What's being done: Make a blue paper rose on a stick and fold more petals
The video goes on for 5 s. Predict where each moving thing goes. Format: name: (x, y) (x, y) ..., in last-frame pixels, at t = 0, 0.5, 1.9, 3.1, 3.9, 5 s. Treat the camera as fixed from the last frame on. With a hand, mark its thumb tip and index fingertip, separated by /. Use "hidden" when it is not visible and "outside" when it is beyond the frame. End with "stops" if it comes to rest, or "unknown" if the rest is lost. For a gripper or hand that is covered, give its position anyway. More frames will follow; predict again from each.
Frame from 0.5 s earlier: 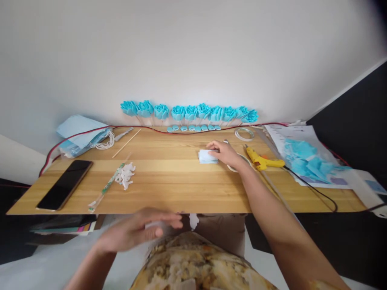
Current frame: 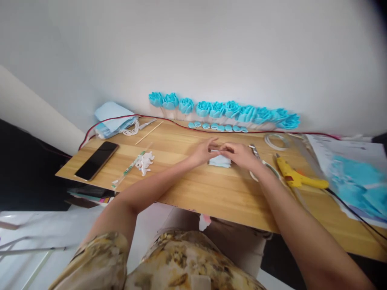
blue and white paper piece: (218, 151) (223, 155) (227, 147) (220, 145) (220, 147) (218, 139)
left hand: (219, 153)/(217, 138) (216, 157)/(220, 144) (218, 150)/(214, 153) (215, 143)/(212, 147) (215, 146)/(214, 142) (219, 145)/(219, 151)
right hand: (220, 152)/(219, 154) (225, 149)/(224, 150) (235, 140)/(234, 138) (223, 147)/(224, 138) (224, 148)/(228, 154) (224, 149)/(218, 149)

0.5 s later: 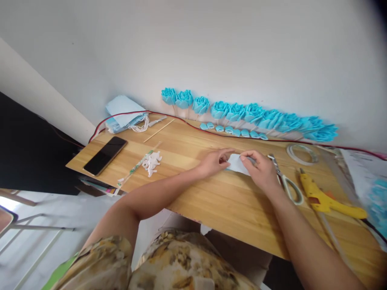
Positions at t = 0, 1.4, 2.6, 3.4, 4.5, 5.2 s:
blue and white paper piece: (238, 164) (245, 157) (237, 155) (238, 157) (237, 148) (230, 145)
blue and white paper piece: hidden hidden hidden hidden (232, 162) (246, 151)
left hand: (229, 164)/(235, 151) (233, 159)/(228, 161) (232, 152)/(227, 155) (231, 154)/(230, 149) (236, 155)/(234, 160) (223, 146)/(220, 151)
right hand: (241, 158)/(239, 158) (255, 150)/(253, 147) (240, 157)/(241, 145) (241, 157)/(245, 165) (241, 159)/(235, 158) (262, 151)/(260, 148)

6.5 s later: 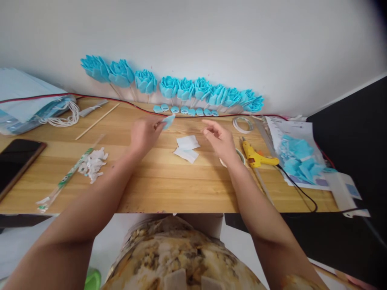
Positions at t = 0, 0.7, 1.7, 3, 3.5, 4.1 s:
blue and white paper piece: (169, 122) (152, 136) stops
blue and white paper piece: (188, 143) (188, 141) (161, 160) stops
blue and white paper piece: (187, 155) (187, 155) (187, 155) (181, 149) (184, 147) (188, 144)
left hand: (165, 123)/(166, 128) (161, 125)/(163, 122) (142, 140)/(144, 128) (183, 147)/(186, 133) (181, 145)/(182, 150) (184, 147)/(175, 155)
right hand: (203, 131)/(200, 121) (197, 136)/(196, 137) (192, 142)/(187, 134) (187, 144)/(186, 146) (195, 145)/(191, 147) (196, 137)/(195, 139)

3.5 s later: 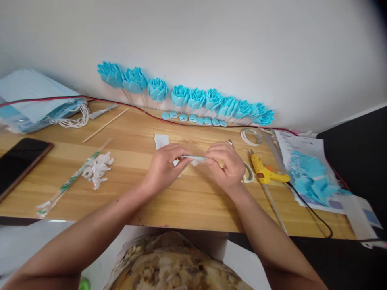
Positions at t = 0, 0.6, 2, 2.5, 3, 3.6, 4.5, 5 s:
blue and white paper piece: (161, 141) (161, 141) (161, 141) (161, 141) (161, 141) (161, 141) (190, 151) (188, 157)
blue and white paper piece: (167, 169) (167, 169) (167, 169) (167, 170) (183, 150) (173, 165) (174, 168) (174, 168)
blue and white paper piece: (193, 159) (197, 155) (193, 163) (195, 165) (196, 167) stops
left hand: (190, 157)/(191, 162) (194, 158)/(183, 166) (171, 135)/(173, 140) (182, 144)/(183, 143) (184, 154)/(185, 138) (158, 132)/(156, 123) (184, 144)/(182, 127) (186, 147)/(182, 142)
right hand: (206, 158)/(201, 160) (207, 149)/(205, 151) (194, 156)/(190, 150) (177, 161)/(176, 163) (188, 152)/(188, 140) (180, 161)/(174, 151) (190, 152)/(188, 150) (191, 154)/(195, 159)

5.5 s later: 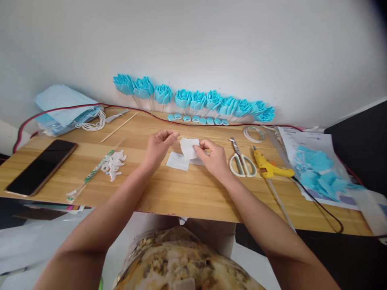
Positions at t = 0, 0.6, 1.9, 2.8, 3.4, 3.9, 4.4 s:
blue and white paper piece: (190, 148) (188, 150) (191, 148) (184, 142) (195, 142) (186, 151) (186, 149)
left hand: (182, 134)/(178, 138) (162, 129)/(160, 133) (196, 150)/(192, 149) (185, 140)/(183, 139) (182, 142)/(187, 132) (186, 141)/(186, 132) (184, 139)/(182, 133)
right hand: (195, 147)/(197, 151) (195, 148)/(196, 151) (199, 141)/(199, 145) (204, 139)/(201, 138) (201, 140)/(201, 146) (191, 149)/(194, 155) (194, 148)/(194, 152)

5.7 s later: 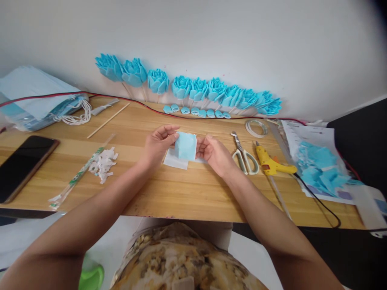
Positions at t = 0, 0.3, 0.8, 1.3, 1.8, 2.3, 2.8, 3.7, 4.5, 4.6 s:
blue and white paper piece: (186, 146) (190, 145) (185, 141) (182, 136) (190, 148) (180, 133) (186, 136) stops
left hand: (181, 136)/(179, 129) (179, 134)/(177, 122) (192, 150)/(191, 128) (183, 140)/(184, 122) (194, 152)/(196, 137) (184, 135)/(185, 129) (188, 137)/(193, 134) (188, 140)/(191, 128) (190, 140)/(191, 143) (188, 139)/(188, 144)
right hand: (203, 135)/(194, 146) (195, 144)/(195, 147) (205, 134)/(192, 139) (205, 139)/(202, 126) (198, 144)/(193, 133) (204, 143)/(196, 139) (196, 144)/(194, 147) (193, 144)/(201, 127) (193, 145)/(194, 129) (196, 145)/(195, 128)

